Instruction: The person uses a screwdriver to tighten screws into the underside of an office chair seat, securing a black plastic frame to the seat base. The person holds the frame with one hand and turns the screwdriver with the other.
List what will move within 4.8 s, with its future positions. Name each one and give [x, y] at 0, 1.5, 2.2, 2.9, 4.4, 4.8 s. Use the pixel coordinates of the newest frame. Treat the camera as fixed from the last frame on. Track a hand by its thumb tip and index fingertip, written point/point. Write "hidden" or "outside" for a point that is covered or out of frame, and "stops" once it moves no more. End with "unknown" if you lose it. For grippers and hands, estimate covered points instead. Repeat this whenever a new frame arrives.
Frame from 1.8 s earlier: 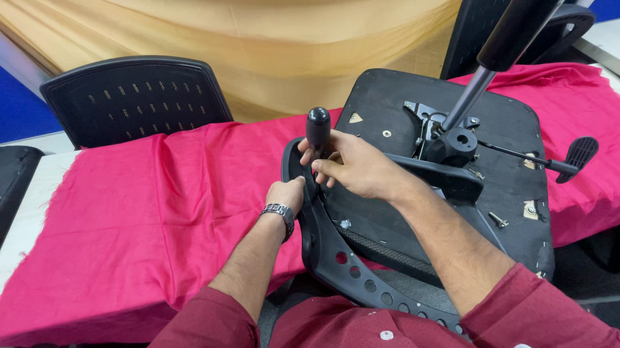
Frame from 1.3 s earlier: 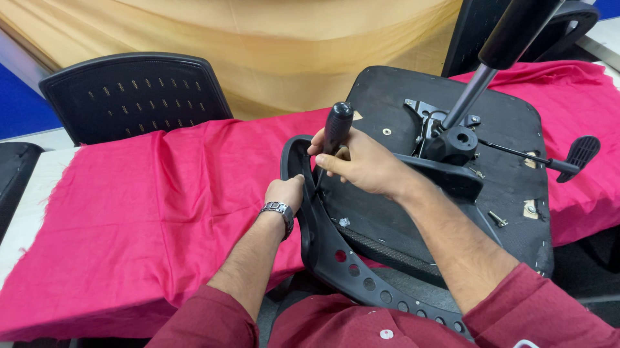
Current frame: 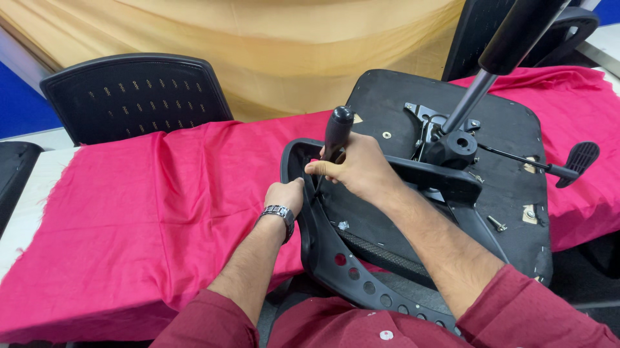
black-handled screwdriver: [333, 145] [322, 151] [325, 149] [320, 151] [324, 150] [329, 151]
left hand: [300, 179]/[288, 190] [301, 180]/[289, 190] [320, 193]/[321, 169] [330, 180]/[320, 170] [331, 180]/[331, 178] [328, 181]/[327, 173]
right hand: [309, 169]/[326, 163] [304, 174]/[313, 165] [306, 174]/[318, 161] [312, 173]/[314, 160] [313, 170]/[313, 161] [312, 175]/[331, 162]

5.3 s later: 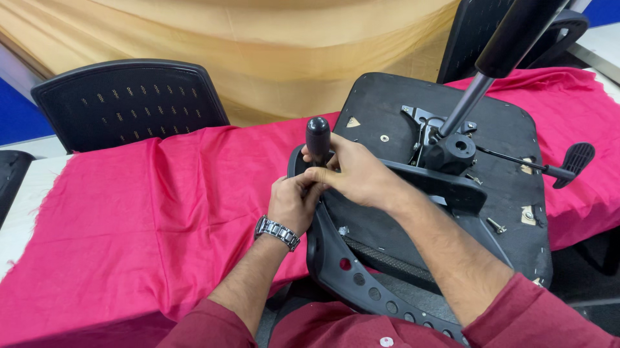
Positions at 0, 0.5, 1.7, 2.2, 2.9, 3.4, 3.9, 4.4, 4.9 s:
black-handled screwdriver: [318, 153] [315, 151] [308, 156] [305, 156] [314, 157] stops
right hand: [306, 173]/[309, 154] [314, 171]/[308, 154] [312, 174]/[310, 162] [308, 176]/[308, 162] [302, 179]/[316, 159] [303, 182]/[312, 165] [307, 182]/[319, 162] [307, 181]/[313, 160] [305, 180]/[310, 158]

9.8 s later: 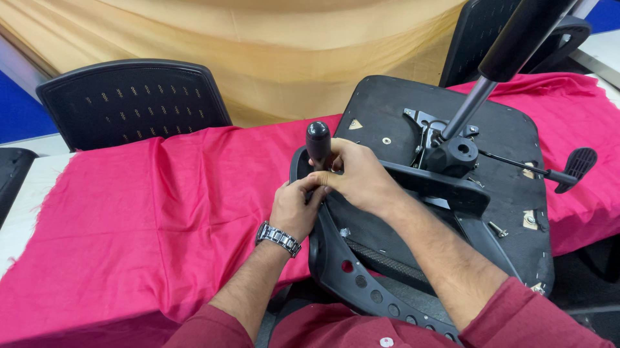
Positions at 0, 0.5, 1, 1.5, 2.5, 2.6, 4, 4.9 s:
right hand: [309, 178]/[315, 163] [310, 182]/[324, 164] [310, 182]/[328, 165] [309, 188]/[320, 164] [310, 181]/[311, 160] [310, 179]/[310, 163] [309, 177]/[315, 164] [305, 177]/[316, 160]

